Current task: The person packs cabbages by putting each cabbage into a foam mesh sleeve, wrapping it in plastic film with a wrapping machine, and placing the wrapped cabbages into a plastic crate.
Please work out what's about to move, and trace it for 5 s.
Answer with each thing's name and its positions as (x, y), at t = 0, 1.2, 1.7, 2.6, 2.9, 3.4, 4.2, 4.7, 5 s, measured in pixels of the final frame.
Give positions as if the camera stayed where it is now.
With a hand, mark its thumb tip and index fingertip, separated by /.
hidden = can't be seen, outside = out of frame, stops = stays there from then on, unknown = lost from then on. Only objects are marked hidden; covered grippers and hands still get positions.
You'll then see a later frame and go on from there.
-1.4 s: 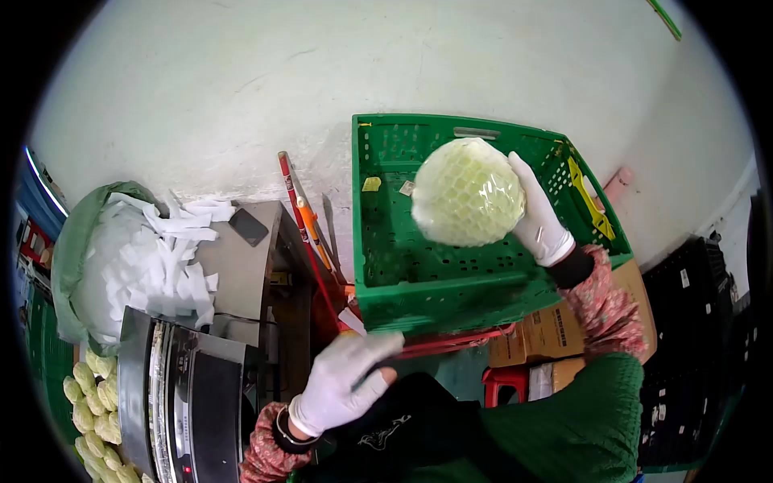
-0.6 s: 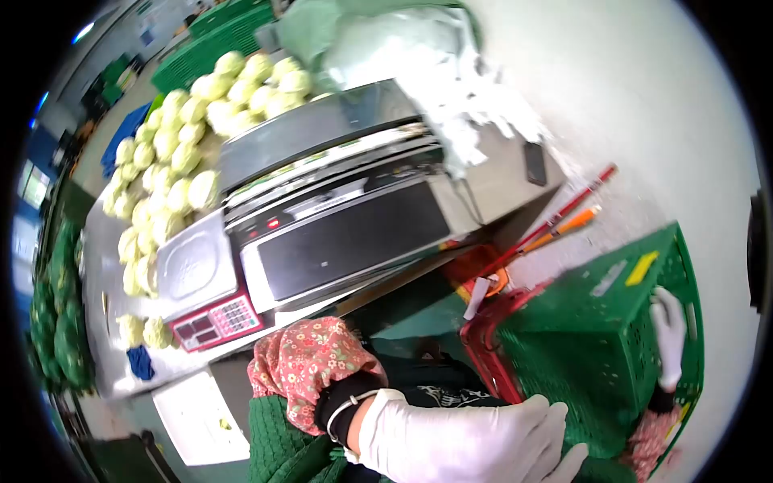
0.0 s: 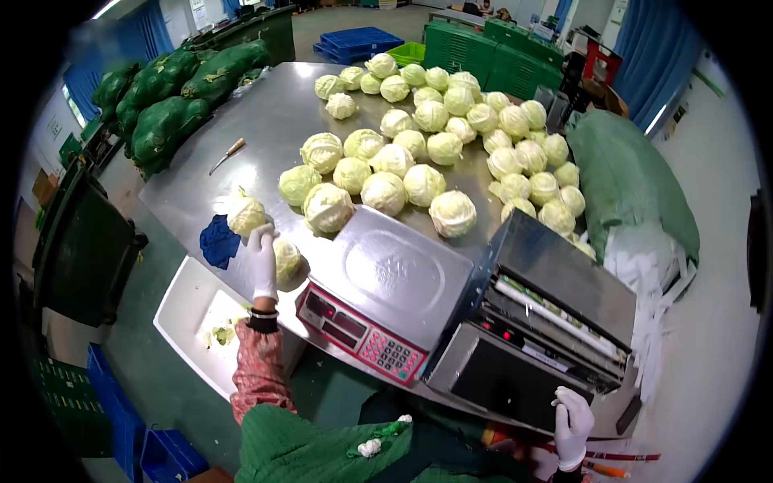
large pale cabbage: (327, 208) (330, 196) (393, 249) (417, 265) (408, 262) stops
white foam mesh sleeve: hidden hidden hidden hidden (614, 376) (537, 387) (446, 368) (415, 315) (410, 248)
left hand: (273, 231)/(275, 222) (338, 183)/(315, 170) (409, 258)/(408, 209) (482, 295)/(505, 267) (626, 382)/(641, 361) (598, 364)/(596, 309) (414, 314)/(441, 321) (373, 302)/(371, 310) (356, 235)/(376, 252)
right hand: (562, 406)/(561, 396) (525, 377)/(525, 369) (560, 380)/(560, 371) (664, 336)/(667, 329) (620, 398)/(622, 388) (591, 338)/(596, 327) (474, 328)/(462, 321) (455, 304)/(462, 302) (450, 226)/(450, 225)

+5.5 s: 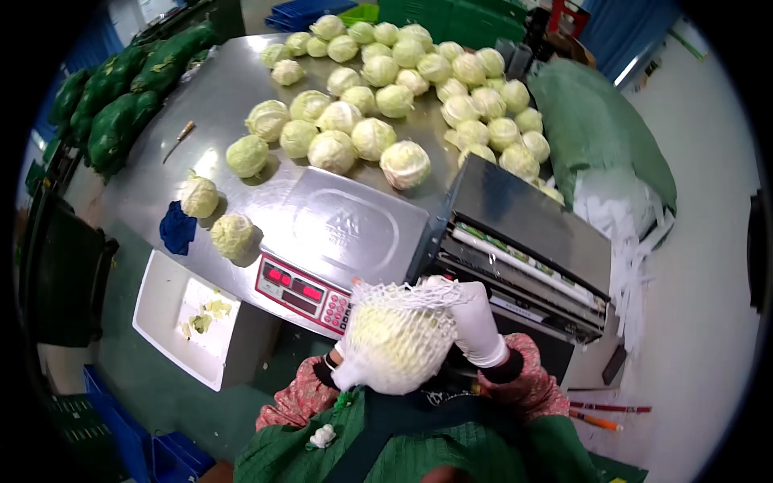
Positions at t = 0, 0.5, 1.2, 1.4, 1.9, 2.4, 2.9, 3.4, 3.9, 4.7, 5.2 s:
large pale cabbage: (396, 342) (451, 377) (606, 252) (579, 227) (562, 229) (571, 238) (555, 218) (555, 218) (560, 224) (520, 354) (508, 357)
white foam mesh sleeve: (396, 332) (466, 363) (577, 251) (563, 227) (548, 230) (559, 239) (541, 219) (541, 219) (549, 225) (505, 354) (494, 355)
clear plastic film sheet: hidden hidden hidden hidden hidden hidden (552, 274) (595, 240) (557, 231) (522, 347) (517, 355)
left hand: (368, 308)/(401, 294) (443, 320)/(477, 332) (504, 173)/(518, 193) (588, 209)/(580, 187) (557, 208)/(550, 191) (579, 240)/(566, 197) (473, 236)/(494, 235) (495, 169)/(508, 173) (537, 231)/(562, 193) (450, 322)/(471, 365) (402, 346)/(404, 353)
right hand: (429, 295)/(416, 297) (530, 321)/(517, 318) (639, 257)/(623, 233) (616, 232)/(595, 213) (587, 225)/(585, 215) (597, 237)/(591, 221) (605, 310)/(596, 296) (647, 285)/(642, 281) (561, 256)/(582, 210) (558, 390)/(555, 380) (586, 348)/(581, 354)

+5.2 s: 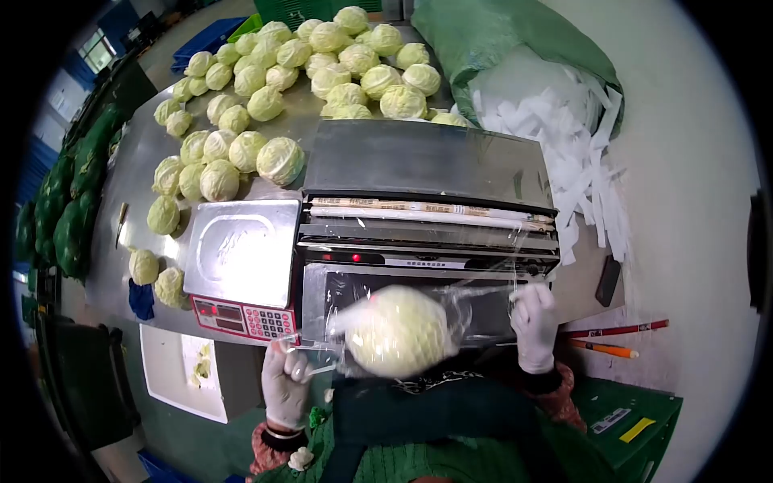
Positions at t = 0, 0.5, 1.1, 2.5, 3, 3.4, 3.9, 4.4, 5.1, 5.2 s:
large pale cabbage: (396, 331) (391, 369) (383, 405) hidden hidden hidden hidden hidden hidden hidden
pale green cabbage: (144, 267) (144, 267) (144, 267) (144, 267) (141, 266) (151, 272) (191, 245) (231, 246) (212, 264) (212, 264)
white foam mesh sleeve: (391, 330) (392, 367) (385, 404) hidden hidden hidden hidden hidden hidden hidden
white foam mesh sleeve: hidden hidden hidden hidden hidden hidden hidden (568, 243) (452, 281) (440, 289)
clear plastic film sheet: (408, 326) (391, 361) (382, 403) hidden hidden hidden hidden hidden hidden hidden
left hand: (279, 345)/(282, 351) (354, 304)/(364, 315) (336, 312)/(337, 286) unknown
right hand: (524, 289)/(518, 299) (396, 287)/(401, 282) (340, 368)/(340, 357) unknown

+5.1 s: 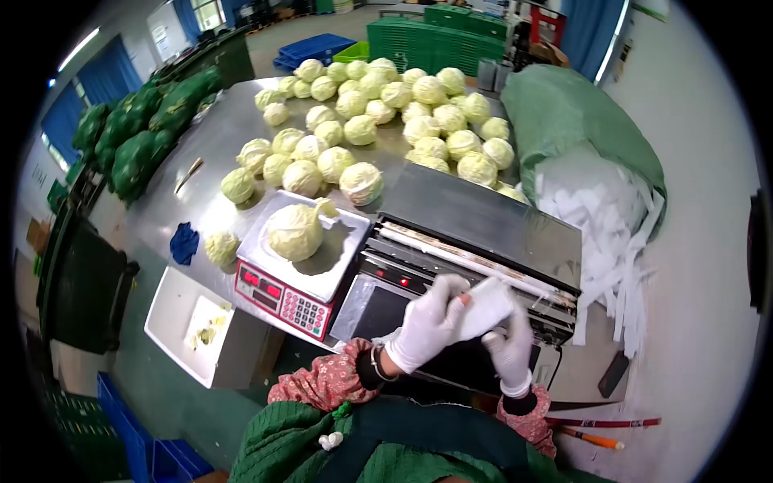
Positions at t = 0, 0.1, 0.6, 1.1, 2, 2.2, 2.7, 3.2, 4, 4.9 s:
pale green cabbage: (295, 232) (295, 232) (277, 229) (281, 227) (288, 231) (288, 231) (288, 231) (299, 269) (477, 215) (500, 223)
white foam mesh sleeve: (482, 309) (472, 313) (309, 257) (268, 281) (334, 325) (306, 312) (295, 270) (303, 263) (474, 209) (495, 220)
loose cabbage leaf: (326, 209) (326, 209) (326, 209) (321, 124) hidden hidden hidden hidden hidden hidden
left hand: (464, 299)/(460, 287) (462, 308)/(455, 291) (296, 256)/(296, 241) (299, 244)/(296, 237) (314, 292)/(321, 282) (252, 275)/(267, 270) (247, 261)/(249, 271) (275, 250)/(299, 243) (470, 189)/(465, 181) (425, 191)/(429, 189)
right hand: (475, 332)/(493, 297) (474, 308)/(497, 275) (333, 214)/(318, 186) (321, 110)/(316, 111) (310, 266)/(312, 259) (311, 314)/(314, 319) (318, 249)/(327, 250) (318, 229)/(308, 227) (512, 197)/(500, 184) (596, 247)/(560, 240)

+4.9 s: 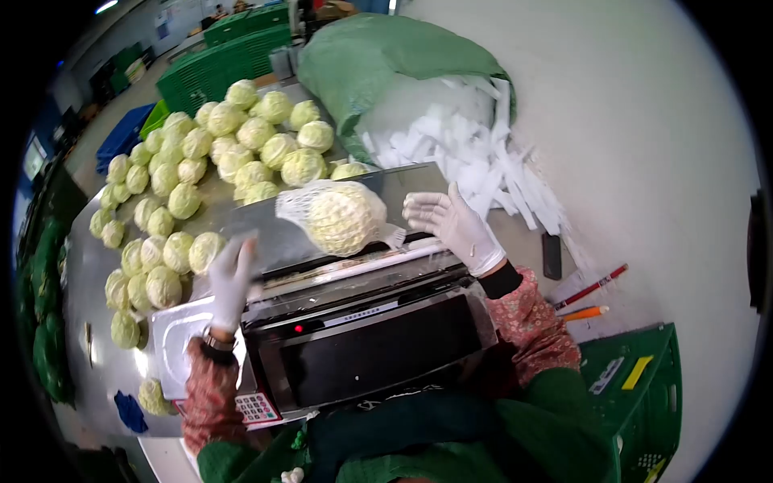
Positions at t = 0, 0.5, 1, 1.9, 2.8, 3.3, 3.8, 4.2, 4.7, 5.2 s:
pale green cabbage: (344, 219) (344, 219) (344, 219) (377, 367) (344, 418) (327, 462) (396, 472) (587, 477) (615, 472) outside
white foam mesh sleeve: (337, 217) (337, 217) (337, 217) (378, 367) (348, 413) (328, 462) (396, 472) (587, 477) (615, 472) outside
clear plastic film sheet: hidden (350, 272) (329, 191) (380, 351) (356, 398) (324, 461) (396, 472) (588, 477) (615, 472) outside
left hand: (251, 245)/(254, 238) (263, 305)/(286, 292) (184, 191)/(198, 186) (351, 390)/(355, 380) (298, 428)/(299, 427) (319, 424)/(329, 411) outside/(401, 451) outside/(572, 421) (534, 430)/(533, 424) (542, 478)/(553, 469)
right hand: (456, 180)/(413, 197) (446, 249)/(413, 256) (462, 156)/(456, 147) (413, 335)/(399, 350) (403, 304)/(400, 312) (267, 418)/(261, 415) (389, 428)/(376, 432) outside/(608, 443) (622, 462)/(617, 457) (627, 403)/(618, 389)

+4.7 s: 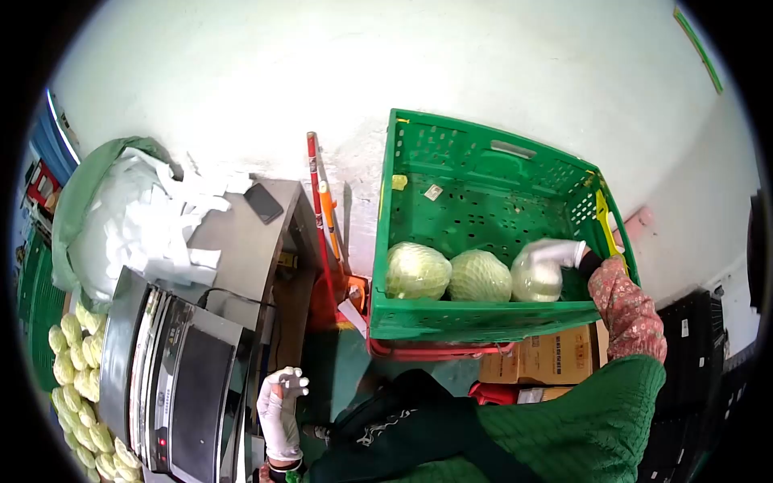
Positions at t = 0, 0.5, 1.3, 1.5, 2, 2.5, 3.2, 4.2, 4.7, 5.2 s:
pale green cabbage: (536, 275) (417, 392) hidden hidden hidden hidden hidden hidden hidden hidden
white foam mesh sleeve: (536, 275) (417, 392) hidden hidden hidden hidden hidden hidden hidden hidden
white foam mesh sleeve: hidden hidden hidden hidden hidden hidden (191, 260) outside outside outside
clear plastic film sheet: (536, 275) (417, 392) hidden hidden hidden hidden hidden hidden hidden hidden
left hand: (275, 384)/(289, 372) (271, 441)/(254, 431) outside outside unknown
right hand: (528, 262)/(516, 263) (208, 313)/(189, 313) (129, 475)/(126, 474) (124, 453)/(124, 452) (115, 448)/(125, 455) (122, 397)/(130, 404) (176, 247)/(186, 252) (129, 451)/(119, 459) outside outside

